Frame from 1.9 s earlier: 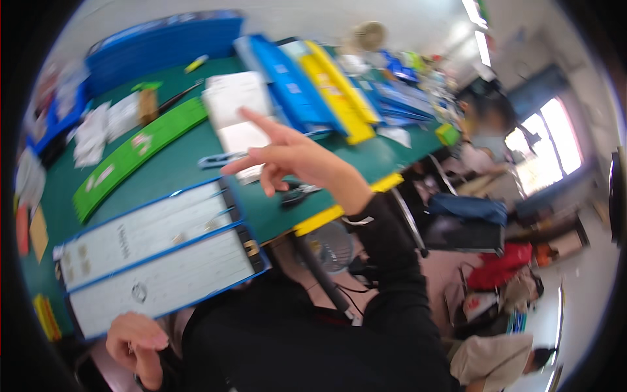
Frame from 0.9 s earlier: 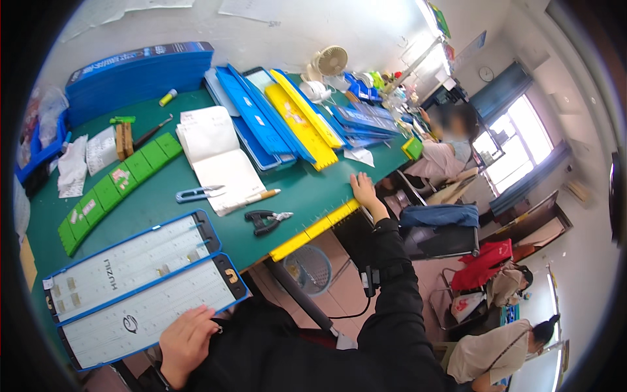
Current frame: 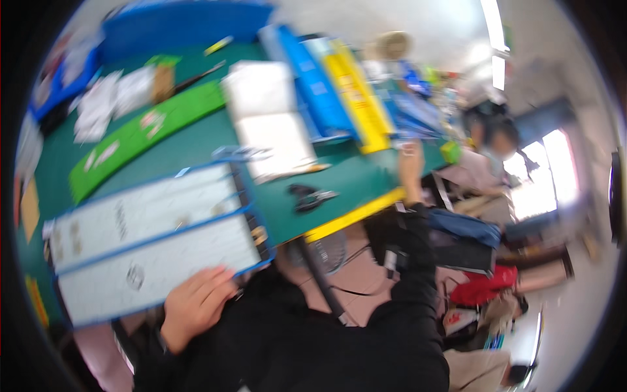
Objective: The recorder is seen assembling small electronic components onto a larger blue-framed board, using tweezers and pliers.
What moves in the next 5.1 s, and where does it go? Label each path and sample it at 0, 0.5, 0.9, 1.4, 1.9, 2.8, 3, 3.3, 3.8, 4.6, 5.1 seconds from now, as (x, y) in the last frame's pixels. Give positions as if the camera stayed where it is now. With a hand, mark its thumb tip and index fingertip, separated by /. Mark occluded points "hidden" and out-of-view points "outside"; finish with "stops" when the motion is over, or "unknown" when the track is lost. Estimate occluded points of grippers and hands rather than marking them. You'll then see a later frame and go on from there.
thin fishing line with hooks: hidden hidden (229, 326) (181, 310) hidden hidden hidden hidden hidden (220, 329) (205, 326)
left hand: (225, 292)/(223, 290) (218, 331)/(217, 325) (222, 328)/(220, 330) (230, 329)/(227, 333) (223, 324)/(223, 327) (204, 325)/(208, 328) (207, 377)/(206, 367) outside/(192, 380) (206, 373)/(214, 375) (229, 391)/(234, 391) outside
right hand: (391, 146)/(400, 136) (283, 225)/(245, 198) (516, 235)/(543, 162) unknown

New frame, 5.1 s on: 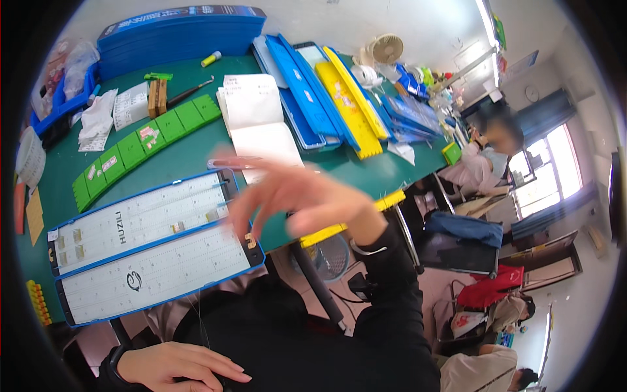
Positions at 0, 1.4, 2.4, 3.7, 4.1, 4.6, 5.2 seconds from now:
thin fishing line with hooks: (202, 325) (172, 349) (131, 289) (67, 255) (68, 262) (66, 260) (55, 266)
left hand: outside (182, 340)/(184, 339) (116, 292)/(119, 288) (64, 282)/(51, 267) (66, 285)/(54, 270) (66, 284)/(51, 265) (61, 305)/(63, 310)
right hand: (288, 236)/(226, 155) (190, 344)/(180, 338) (203, 91)/(202, 95) (69, 251)/(67, 249) (70, 260)/(69, 256) (70, 260)/(64, 256) (70, 260)/(58, 257)

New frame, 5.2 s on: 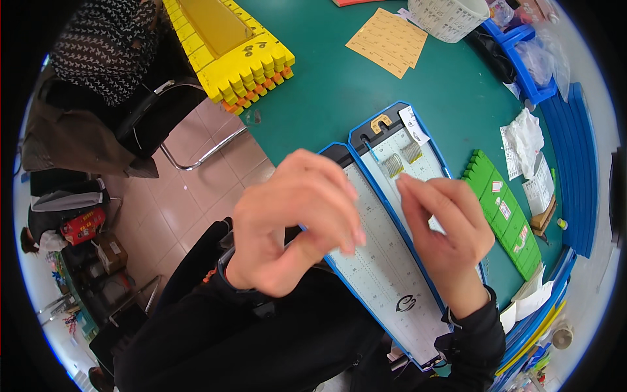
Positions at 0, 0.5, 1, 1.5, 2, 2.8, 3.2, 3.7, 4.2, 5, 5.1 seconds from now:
thin fishing line with hooks: (397, 178) (385, 192) (383, 165) (378, 156) (379, 156) (460, 231) (485, 259) (497, 267) (495, 267) stops
left hand: (340, 220)/(336, 234) (356, 182)/(362, 173) (335, 157)/(324, 111) (344, 155)/(352, 128) (344, 155)/(353, 129) (333, 164)/(372, 157) (319, 183)/(367, 146) (328, 173)/(372, 141) stops
right hand: (404, 195)/(410, 181) (398, 219)/(404, 205) (394, 175)/(400, 171) (384, 167)/(392, 162) (388, 168)/(392, 161) (454, 260)/(461, 236) (488, 263)/(494, 258) (500, 270)/(505, 269) stops

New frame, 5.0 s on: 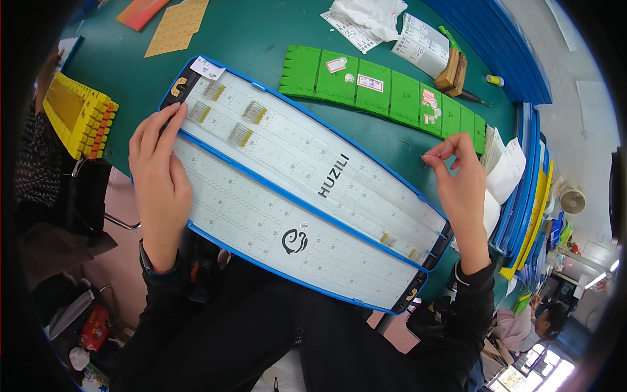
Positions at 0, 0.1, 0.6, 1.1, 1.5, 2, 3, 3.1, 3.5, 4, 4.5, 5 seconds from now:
black-handled pliers: (459, 277) (459, 277) (459, 277) (459, 277) (459, 277) (459, 277) (465, 268) (444, 260) (433, 247) (431, 248) (421, 260) (432, 254)
thin fishing line with hooks: (422, 158) (420, 158) (407, 145) (400, 191) (393, 229) (392, 232) (384, 229) (384, 229) (388, 230) (387, 232) hidden hidden
left hand: (165, 157)/(181, 111) (164, 157)/(181, 112) (164, 157)/(181, 111) (173, 161)/(185, 112) (316, 232)/(338, 189) (364, 276)/(377, 230) (349, 267)/(374, 227) (349, 267)/(374, 226) (351, 271)/(374, 229) stops
right hand: (437, 159)/(444, 152) (435, 160)/(438, 154) (424, 144)/(428, 145) (450, 227)/(449, 229) (406, 232)/(408, 225) (409, 234)/(412, 226) (481, 290)/(493, 257) (474, 273)/(481, 249) (483, 249)/(462, 244) (482, 249)/(462, 244) (446, 283)/(462, 269) (477, 251)/(466, 256)

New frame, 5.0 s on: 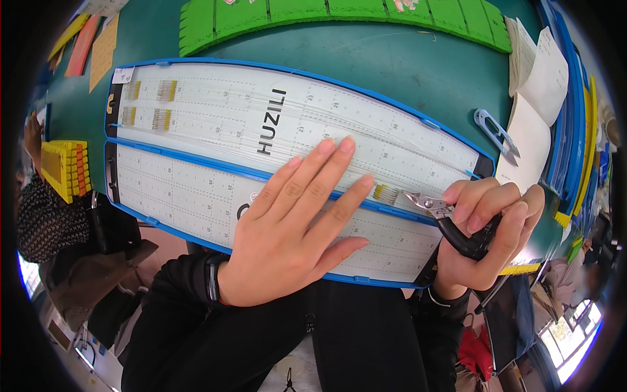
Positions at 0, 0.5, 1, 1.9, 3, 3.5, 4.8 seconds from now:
black-handled pliers: (454, 218) (453, 216) (446, 214) hidden hidden hidden (462, 233)
left hand: (347, 244)/(366, 183) (345, 243)/(368, 183) (354, 254)/(359, 207) (352, 278)/(344, 224) (370, 326)/(378, 246) (385, 312)/(398, 239) (383, 301)/(377, 237)
right hand: (527, 208)/(511, 213) (526, 207)/(510, 211) (526, 209)/(509, 211) (481, 85)/(482, 72) (439, 204)/(439, 200) (440, 210)/(437, 202) (534, 239)/(511, 235)

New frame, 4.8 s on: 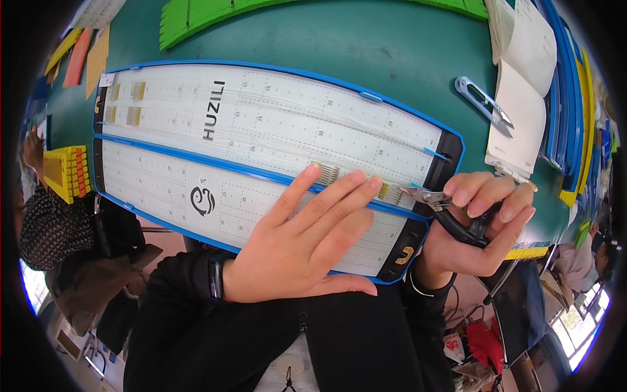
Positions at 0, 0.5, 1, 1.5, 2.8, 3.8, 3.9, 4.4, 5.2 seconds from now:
black-handled pliers: (451, 209) (453, 213) (455, 214) (454, 211) (451, 215) (450, 218) (450, 218) (448, 219) (488, 196)
left hand: (373, 289)/(358, 217) (374, 280)/(350, 216) (374, 281)/(351, 218) (379, 277)/(352, 220) (377, 276)/(347, 227) unknown
right hand: (535, 212)/(508, 209) (538, 219)/(510, 216) (537, 223)/(510, 218) (535, 213)/(510, 212) (538, 225)/(510, 220) (539, 221)/(510, 219) (538, 220)/(509, 218) (538, 224)/(508, 219) (532, 231)/(546, 225)

